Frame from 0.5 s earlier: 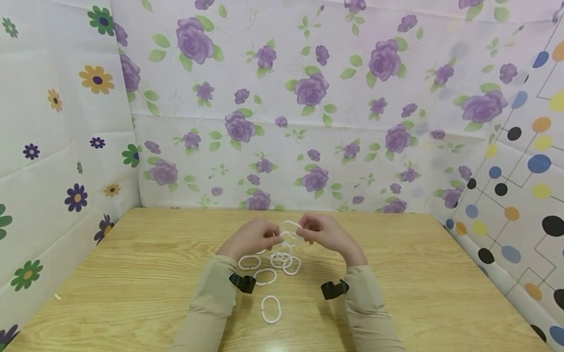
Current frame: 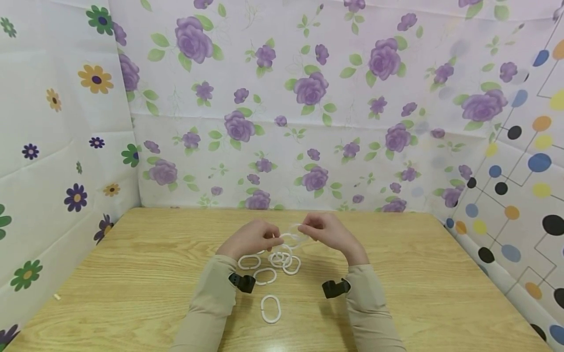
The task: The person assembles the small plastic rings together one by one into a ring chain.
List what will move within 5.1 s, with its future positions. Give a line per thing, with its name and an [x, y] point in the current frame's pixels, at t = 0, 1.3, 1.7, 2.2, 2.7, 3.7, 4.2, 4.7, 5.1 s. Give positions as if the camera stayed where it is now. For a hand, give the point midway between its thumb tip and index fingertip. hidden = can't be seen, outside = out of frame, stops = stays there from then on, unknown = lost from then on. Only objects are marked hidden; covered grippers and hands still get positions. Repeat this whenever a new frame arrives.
white plastic ring chain: [285, 255] [285, 258] [286, 256] [287, 258] [287, 259] [285, 258] [280, 244] [280, 247] [282, 241]
white plastic ring: [299, 233] [294, 231] [290, 222] [288, 229] [289, 236] [280, 231] stops
left hand: [278, 241] [283, 238] [280, 230] [283, 232] [281, 239] [269, 233] stops
right hand: [297, 229] [290, 233] [291, 230] [291, 227] [289, 229] [287, 235] [272, 271] [281, 280] [277, 269]

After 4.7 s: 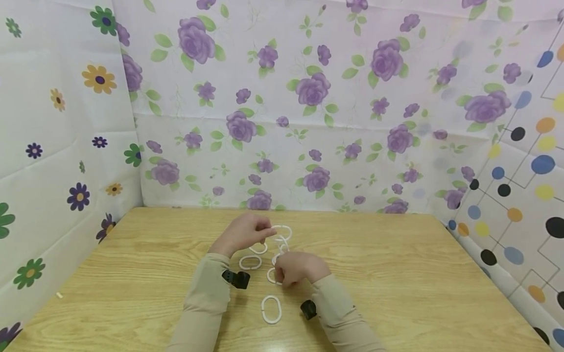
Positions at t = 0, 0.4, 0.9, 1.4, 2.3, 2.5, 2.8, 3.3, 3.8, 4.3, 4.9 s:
white plastic ring chain: [281, 247] [283, 242] [286, 258] [286, 257] [286, 258] [287, 259] [287, 259] [286, 259] [286, 259] [281, 249] [284, 254]
white plastic ring: [276, 276] [275, 279] [289, 253] [292, 240] [294, 241] [295, 241] [295, 240] [289, 235] [285, 239] stops
left hand: [269, 234] [270, 233] [271, 233] [273, 236] [277, 242] [278, 243] [278, 245] [278, 241] [274, 240] stops
right hand: [282, 280] [278, 270] [289, 245] [290, 229] [290, 229] [290, 230] [290, 229] [289, 225] [290, 234] [271, 283] [274, 296]

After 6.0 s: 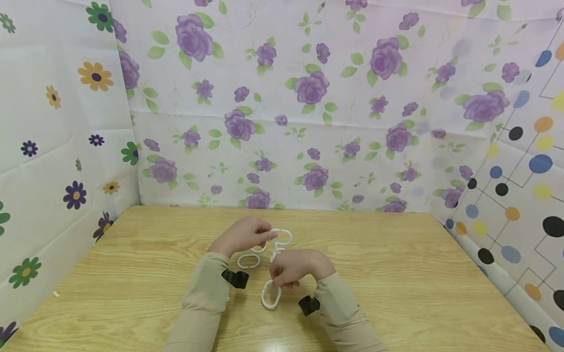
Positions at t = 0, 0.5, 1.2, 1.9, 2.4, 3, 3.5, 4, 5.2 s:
white plastic ring chain: [279, 248] [278, 246] [284, 258] stops
white plastic ring: [271, 294] [273, 287] [280, 251] [284, 243] [288, 239] [288, 239] [287, 231] [282, 231] [281, 232]
right hand: [275, 283] [277, 279] [281, 247] [288, 240] [287, 233] [283, 232] [286, 227] [287, 231] [286, 234]

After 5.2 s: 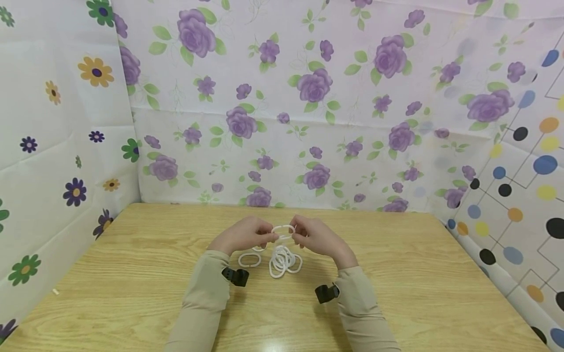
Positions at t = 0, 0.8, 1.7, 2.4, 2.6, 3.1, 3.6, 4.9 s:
white plastic ring chain: [284, 260] [284, 260] [285, 261] [283, 262] [273, 263] [285, 252] [285, 252] [284, 262]
white plastic ring: [249, 259] [249, 259] [249, 259] [249, 259] [249, 259] [249, 259] [262, 280] [285, 254]
right hand: [288, 233] [286, 234] [286, 240] [276, 245] [265, 269] [255, 274] [268, 287] [284, 248]

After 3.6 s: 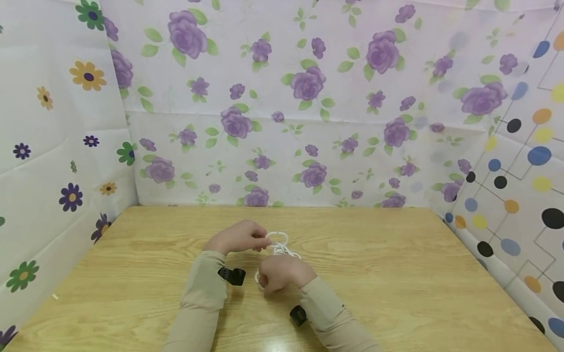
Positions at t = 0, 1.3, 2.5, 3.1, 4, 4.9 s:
white plastic ring chain: [283, 250] [282, 260] stops
white plastic ring: [260, 280] [282, 253] [283, 247] [282, 242] [281, 234] [277, 235]
right hand: [266, 286] [281, 247] [281, 240] [284, 234] stops

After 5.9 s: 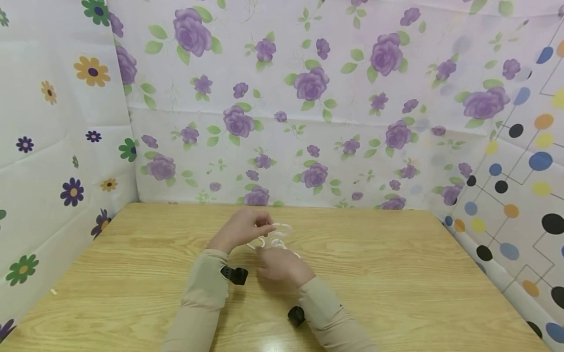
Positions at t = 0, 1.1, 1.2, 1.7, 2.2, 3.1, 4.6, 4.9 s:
white plastic ring chain: [279, 243] [278, 241] [277, 235] [285, 258] stops
white plastic ring: [280, 230] [276, 236] [276, 234] [275, 237] [276, 239] [276, 242] hidden hidden
white plastic ring: [256, 242] [261, 267] [263, 261] [282, 234] [286, 229] [288, 224] stops
left hand: [271, 227] [266, 234] [265, 234] [266, 236] [268, 239] [267, 243] [273, 236] [273, 235]
right hand: [254, 257] [263, 272] [264, 266] [283, 238] [284, 232] [285, 233] [288, 230] [286, 234]

